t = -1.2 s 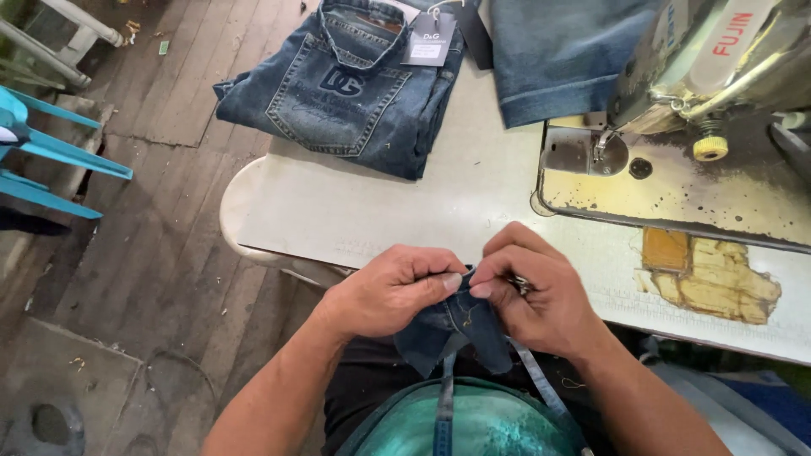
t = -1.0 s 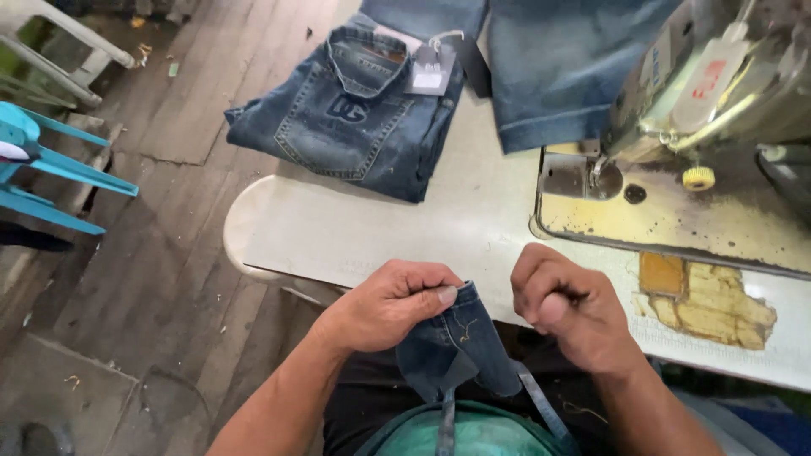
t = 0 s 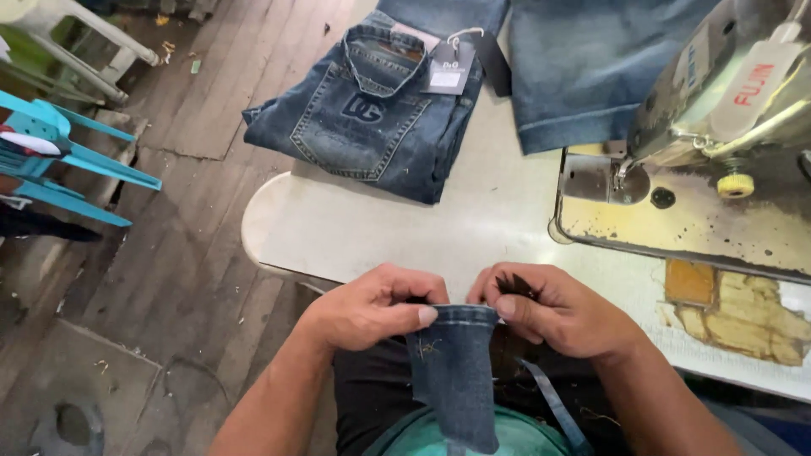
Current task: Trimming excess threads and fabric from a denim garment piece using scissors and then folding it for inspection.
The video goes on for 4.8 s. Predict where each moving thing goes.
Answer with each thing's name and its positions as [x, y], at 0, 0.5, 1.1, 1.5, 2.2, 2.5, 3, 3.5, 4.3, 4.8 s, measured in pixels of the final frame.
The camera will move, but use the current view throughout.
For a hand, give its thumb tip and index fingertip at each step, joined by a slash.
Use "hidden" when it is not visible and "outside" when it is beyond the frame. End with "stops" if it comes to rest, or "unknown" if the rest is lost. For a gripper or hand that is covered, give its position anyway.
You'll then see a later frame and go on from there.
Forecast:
left hand: [444, 316]/[451, 324] [467, 314]/[471, 322] [456, 331]/[454, 335] [466, 325]/[468, 329] [461, 323]/[463, 324] [443, 342]/[441, 345] [453, 337]/[460, 341] [435, 336]/[440, 336] [460, 292]/[465, 264] [389, 191]/[391, 161]
right hand: [491, 301]/[489, 319] [497, 307]/[487, 306] [509, 313]/[498, 304] [481, 322]/[484, 318] [520, 310]/[516, 320] [545, 306]/[507, 287] [521, 321]/[490, 296] [539, 337]/[505, 306] [537, 249]/[540, 240] [504, 324]/[496, 307]

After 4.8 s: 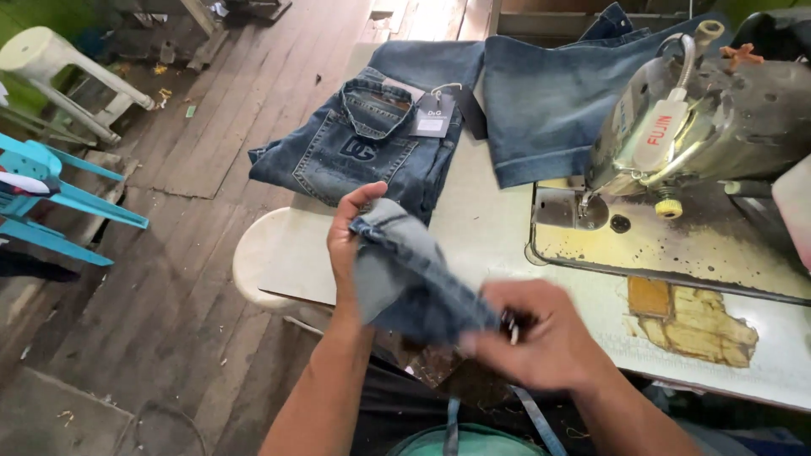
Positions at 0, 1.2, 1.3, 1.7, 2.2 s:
left hand: [384, 217]/[385, 192] [440, 244]/[416, 204] [439, 282]/[428, 260] [470, 269]/[473, 279] [484, 243]/[485, 241]
right hand: [486, 328]/[478, 313] [492, 269]/[494, 257] [497, 306]/[489, 292] [507, 329]/[506, 314] [549, 258]/[561, 240]

